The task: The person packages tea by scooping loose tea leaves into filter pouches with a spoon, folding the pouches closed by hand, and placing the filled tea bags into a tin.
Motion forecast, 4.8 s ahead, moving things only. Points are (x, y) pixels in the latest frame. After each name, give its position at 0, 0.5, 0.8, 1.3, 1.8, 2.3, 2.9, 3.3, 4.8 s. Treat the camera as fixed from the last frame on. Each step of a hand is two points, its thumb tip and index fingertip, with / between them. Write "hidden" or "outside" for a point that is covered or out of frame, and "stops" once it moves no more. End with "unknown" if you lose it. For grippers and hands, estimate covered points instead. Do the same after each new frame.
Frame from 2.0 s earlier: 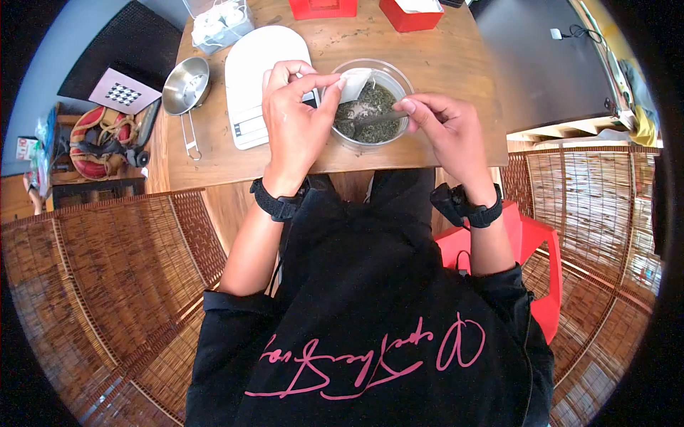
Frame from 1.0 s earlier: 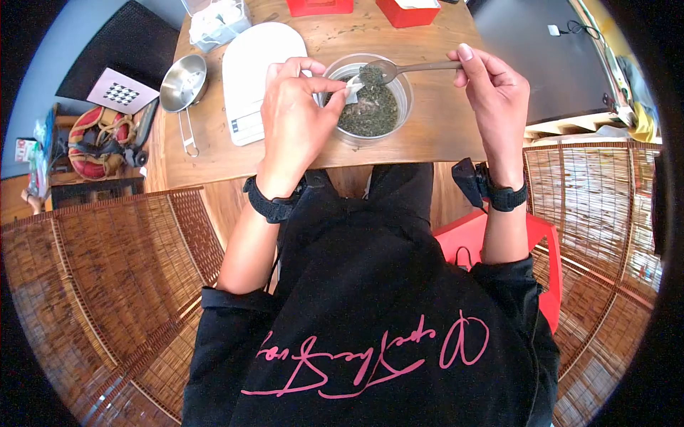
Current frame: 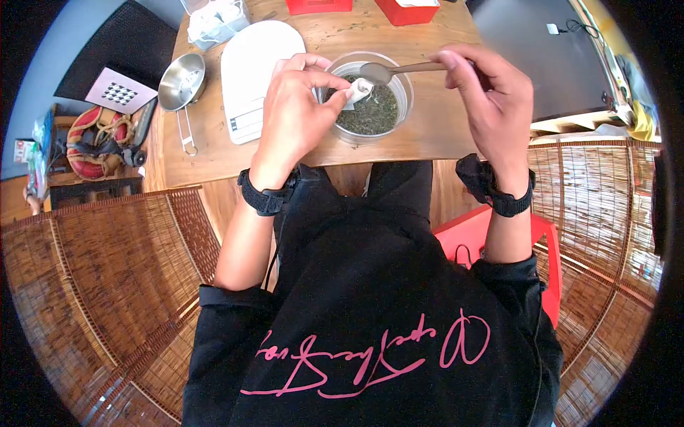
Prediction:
metal spoon: (413, 68) (395, 107) (392, 104) (427, 73) (415, 69) (403, 73) (422, 85) (386, 108) (418, 107)
left hand: (343, 92)/(343, 82) (340, 87)/(338, 77) (341, 85)/(339, 76) (338, 94)/(340, 87) (337, 100)/(340, 89) (339, 102)/(340, 93) (336, 74)/(336, 64) (343, 77)/(343, 68) (339, 81)/(338, 73)
right hand: (440, 60)/(435, 54) (409, 90)/(406, 91) (413, 84)/(401, 92) (473, 54)/(458, 60) (450, 46)/(441, 48) (423, 58)/(421, 55) (445, 62)/(440, 59) (401, 98)/(397, 94) (440, 94)/(439, 88)

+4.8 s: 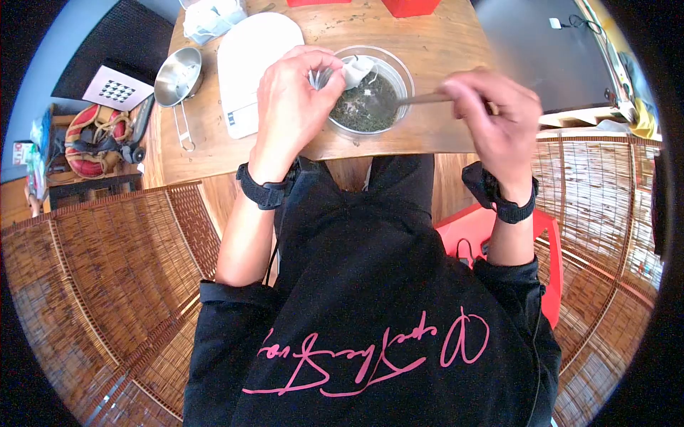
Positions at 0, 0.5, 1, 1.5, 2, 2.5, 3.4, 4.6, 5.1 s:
metal spoon: (420, 99) (369, 92) (390, 104) (422, 70) (401, 70) (425, 83) (404, 99) (406, 95) (392, 106)
white filter pouch with tea: (357, 70) (344, 64) (350, 73) (349, 84) (347, 87) (351, 81) stops
left hand: (338, 73)/(337, 65) (330, 59)/(328, 56) (336, 70)/(335, 63) (335, 90)/(334, 81) (332, 91)/(331, 83) (332, 80)/(332, 73) stops
right hand: (443, 86)/(442, 79) (386, 104)/(383, 92) (420, 83)/(409, 91) (466, 52)/(451, 59) (427, 57)/(423, 54) (452, 67)/(453, 64) (442, 72)/(427, 83) (416, 80)/(420, 76) (417, 82)/(405, 90)

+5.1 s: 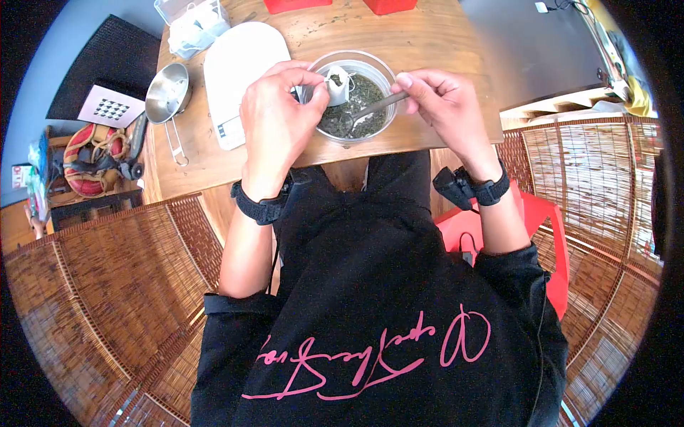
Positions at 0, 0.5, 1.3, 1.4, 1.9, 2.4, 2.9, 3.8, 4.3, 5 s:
metal spoon: (377, 106) (413, 61) (385, 66) (377, 75) (377, 93) (376, 104) (411, 55) (392, 56) (391, 53) (364, 109)
right hand: (401, 79)/(390, 88) (460, 44)/(444, 48) (404, 58)/(405, 51) (401, 61)/(402, 54) (393, 88)/(394, 81) (404, 81)/(395, 88) (455, 46)/(444, 49) (414, 58)/(413, 52) (409, 57)/(414, 50) (383, 101)/(382, 95)

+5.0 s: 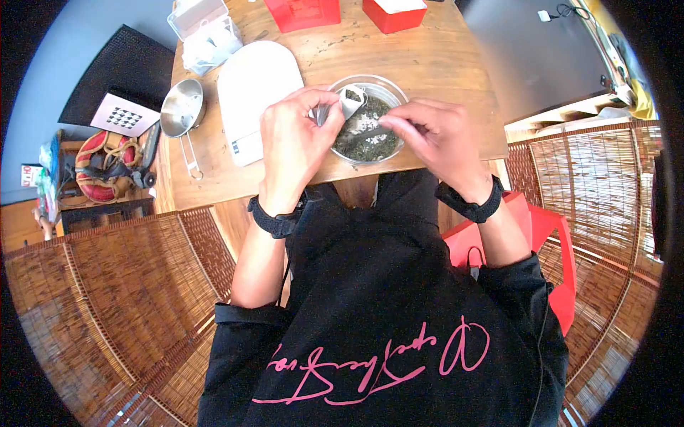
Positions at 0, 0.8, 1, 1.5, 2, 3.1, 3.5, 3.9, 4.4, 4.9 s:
metal spoon: (371, 132) (383, 134) (375, 141) (419, 95) (426, 99) (392, 133) stops
white filter pouch with tea: (352, 101) (352, 102) (352, 102) (350, 104) (352, 100) (370, 110) (371, 108) (371, 111) stops
left hand: (335, 106)/(336, 100) (335, 106)/(334, 99) (336, 106)/(335, 99) (334, 108)/(335, 100) (334, 105)/(333, 96) (344, 103)/(343, 98) (349, 105)/(344, 91) (376, 112)/(372, 95) (364, 108)/(362, 92) (359, 106)/(360, 88)
right hand: (390, 122)/(389, 117) (404, 128)/(403, 123) (395, 131)/(392, 126) (456, 82)/(448, 82) (448, 89)/(451, 85) (394, 96)/(394, 86) (393, 91)/(392, 86) (395, 96)/(391, 90) stops

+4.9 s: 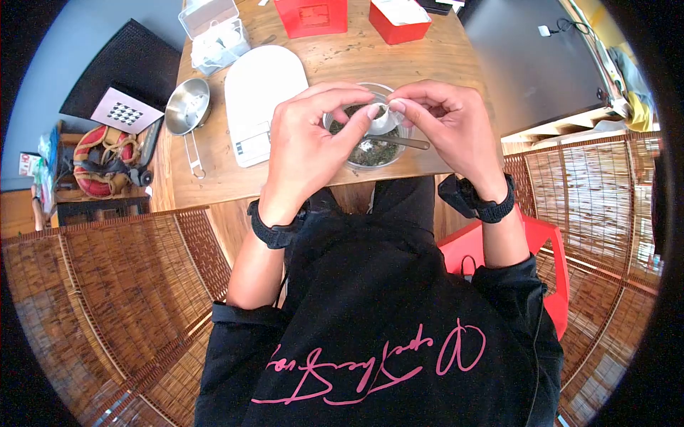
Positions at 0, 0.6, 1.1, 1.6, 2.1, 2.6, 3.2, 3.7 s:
white filter pouch with tea: (382, 120) (383, 122) (375, 122) (375, 121) (388, 125) (359, 107) (253, 99) (248, 87)
left hand: (366, 113)/(368, 96) (380, 119)/(375, 95) (388, 119)/(385, 100) (383, 111)/(383, 97) (392, 110)/(391, 96) (349, 91)/(347, 83) (258, 102)/(248, 95) (305, 165)/(279, 139)
right hand: (397, 104)/(393, 99) (399, 104)/(393, 97) (396, 97)/(393, 90) (401, 95)/(400, 86) (411, 92)/(409, 86) (476, 111)/(469, 103) (504, 145)/(496, 142) (422, 203)/(429, 191)

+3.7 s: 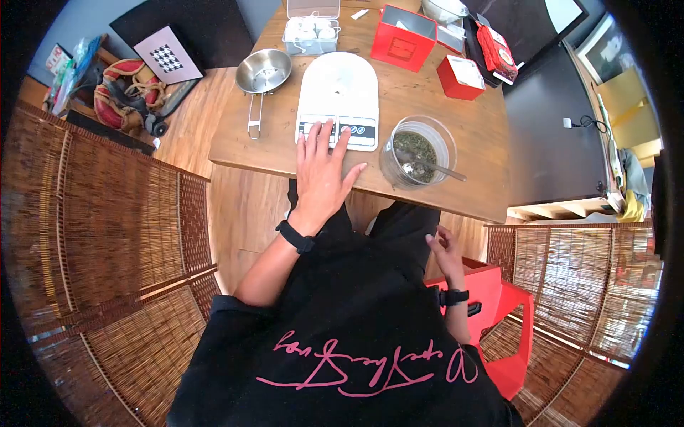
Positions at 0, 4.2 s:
white filter pouch with tea: (341, 79) (414, 15)
left hand: (360, 163)/(348, 132) (418, 12)/(405, 7)

